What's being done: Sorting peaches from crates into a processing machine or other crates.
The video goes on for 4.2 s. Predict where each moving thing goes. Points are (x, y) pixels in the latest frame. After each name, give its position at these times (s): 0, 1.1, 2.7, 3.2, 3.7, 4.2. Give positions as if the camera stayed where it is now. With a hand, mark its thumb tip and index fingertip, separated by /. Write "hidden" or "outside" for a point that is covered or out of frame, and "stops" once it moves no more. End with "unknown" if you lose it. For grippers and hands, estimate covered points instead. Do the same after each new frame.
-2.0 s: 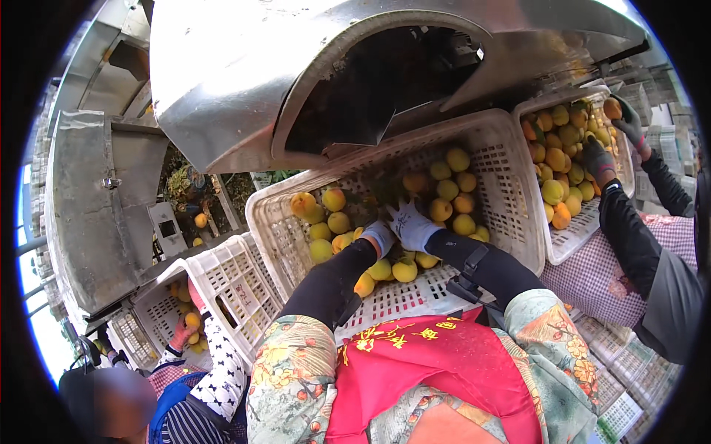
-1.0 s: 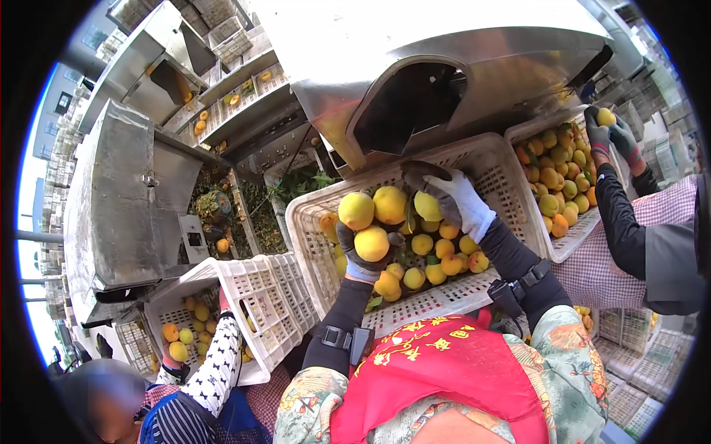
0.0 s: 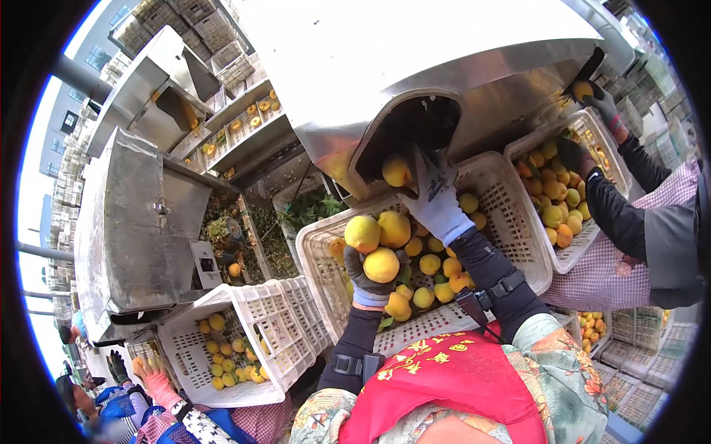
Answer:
yellow peach: (393, 229) (402, 208) hidden hidden hidden hidden
yellow peach: (362, 233) (363, 223) (393, 181) hidden hidden hidden
yellow peach: (381, 265) (383, 260) (373, 244) (368, 222) (389, 150) hidden
left hand: (343, 251)/(372, 228) (339, 239)/(377, 212) (377, 243)/(364, 220) (378, 227)/(377, 208) (407, 250)/(396, 237) (420, 255)/(432, 237)
right hand: (398, 193)/(411, 144) (400, 235)/(413, 168) (396, 199)/(407, 152) (375, 221)/(388, 163) (384, 172)/(400, 126) (441, 254)/(439, 228)

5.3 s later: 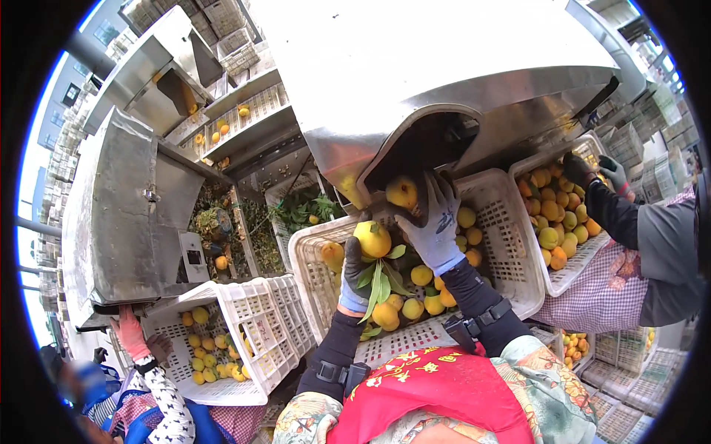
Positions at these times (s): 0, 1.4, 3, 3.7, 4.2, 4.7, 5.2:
yellow peach with leaves: (372, 239) (395, 192) hidden hidden hidden hidden hidden
yellow peach: hidden hidden (388, 241) (376, 228) (401, 190) hidden hidden
yellow peach: hidden hidden hidden hidden (405, 256) (394, 237) (386, 225)
left hand: (350, 242)/(376, 222) (396, 231)/(392, 209) (363, 235)/(407, 223) (344, 218)/(392, 214) (378, 224)/(405, 217) (365, 234)/(386, 217) (382, 239)/(388, 212)
right hand: (395, 212)/(421, 168) (395, 212)/(426, 169) (413, 255)/(411, 198) (391, 167)/(418, 123) (400, 211)/(423, 163) (390, 161)/(406, 121) (387, 258)/(411, 200)

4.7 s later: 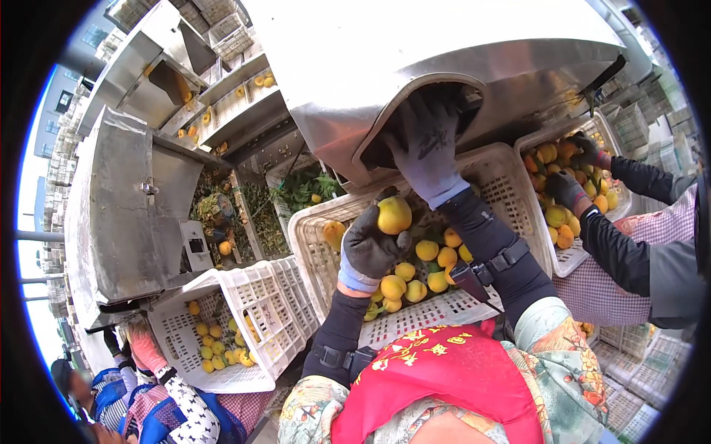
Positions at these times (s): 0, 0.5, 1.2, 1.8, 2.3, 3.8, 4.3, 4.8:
yellow peach: (393, 215) (384, 204) (387, 157) hidden hidden hidden hidden hidden
yellow peach: hidden hidden hidden hidden hidden (401, 172) (384, 123) hidden
yellow-green peach: hidden hidden hidden hidden hidden (384, 219) (382, 205) (389, 194)
left hand: (363, 213)/(385, 196) (381, 219)/(386, 190) (400, 213)/(400, 201) (437, 272)/(448, 250) (441, 278)/(453, 253) (384, 203)/(382, 182) (361, 200)/(376, 181) (367, 189)/(398, 181)
right hand: (386, 137)/(401, 94) (387, 238)/(410, 177) (386, 176)/(406, 129) (457, 209)/(466, 182) (436, 227)/(440, 202) (402, 203)/(422, 143) (388, 147)/(407, 104) (394, 226)/(400, 166)

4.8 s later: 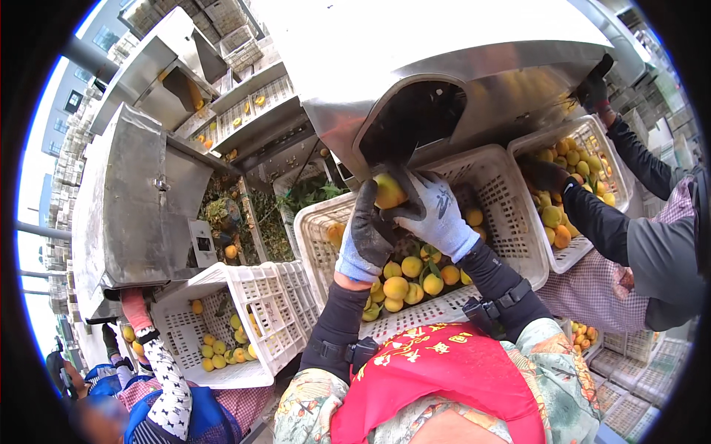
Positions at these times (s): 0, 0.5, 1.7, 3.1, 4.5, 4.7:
yellow-green peach: (388, 190) (389, 137) hidden hidden hidden hidden
orange peach: hidden hidden (415, 208) (372, 143) hidden hidden
yellow peach: hidden hidden (383, 220) (366, 205) (388, 139) hidden
yellow peach: hidden hidden hidden hidden (393, 233) (388, 213)
left hand: (368, 184)/(397, 178) (384, 202)/(397, 202) (360, 220)/(397, 200) (351, 200)/(370, 185) (410, 244)/(390, 205) (374, 211)/(384, 196)
right hand: (393, 220)/(398, 163) (390, 158)/(403, 113) (420, 232)/(418, 180) (386, 220)/(394, 170) (398, 153)/(403, 112) (404, 126)/(418, 91)

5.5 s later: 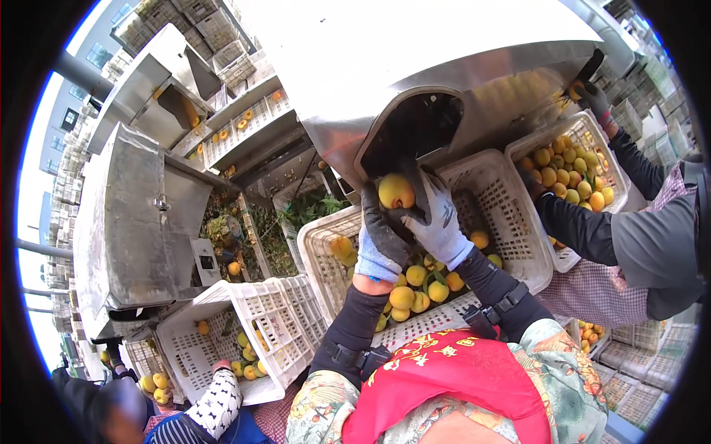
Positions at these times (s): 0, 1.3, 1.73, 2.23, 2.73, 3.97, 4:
yellow-orange peach with leaves: hidden (395, 228) (373, 223) (374, 218) (392, 203) hidden hidden
orange peach: hidden (425, 228) (406, 189) hidden hidden hidden hidden
left hand: (370, 185)/(403, 178) (376, 227)/(403, 215) (339, 229)/(376, 201) (351, 218)/(381, 200) (375, 227)/(383, 201) (385, 243)/(405, 236) (379, 243)/(402, 233)
right hand: (399, 214)/(411, 161) (431, 234)/(414, 198) (407, 212)/(419, 162) (385, 149)/(402, 108) (396, 231)/(401, 170) (423, 245)/(425, 205) (421, 245)/(423, 202)

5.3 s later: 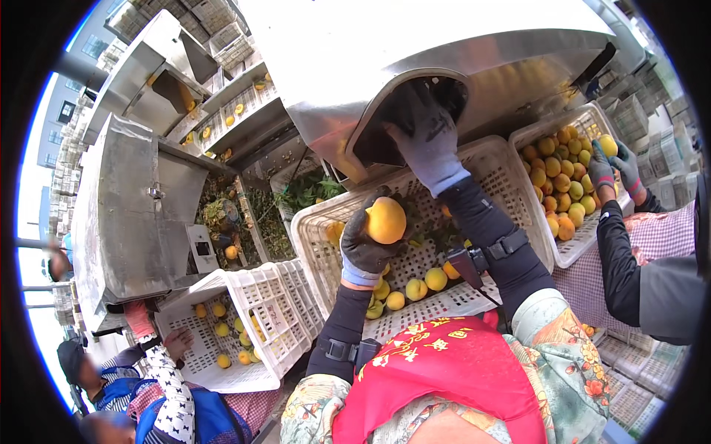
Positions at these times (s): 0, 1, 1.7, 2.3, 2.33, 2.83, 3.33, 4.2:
yellow-orange peach: (384, 220) (383, 115) hidden hidden hidden hidden hidden hidden
orange peach: hidden hidden (412, 226) (399, 162) (398, 160) hidden hidden hidden
yellow peach: hidden hidden (398, 253) (380, 222) (380, 223) (375, 214) (383, 156) hidden
left hand: (356, 214)/(378, 194) (405, 245)/(392, 223) (394, 242)/(400, 227) (390, 229)/(379, 198) (388, 232)/(376, 200) (373, 226)/(364, 187) (398, 265)/(389, 239) (386, 217)/(414, 216)
right hand: (383, 133)/(403, 86) (373, 132)/(397, 82) (418, 240)/(414, 215) (404, 184)/(415, 135) (403, 180)/(413, 132) (379, 213)/(378, 150) (385, 177)/(397, 128) (437, 226)/(447, 193)

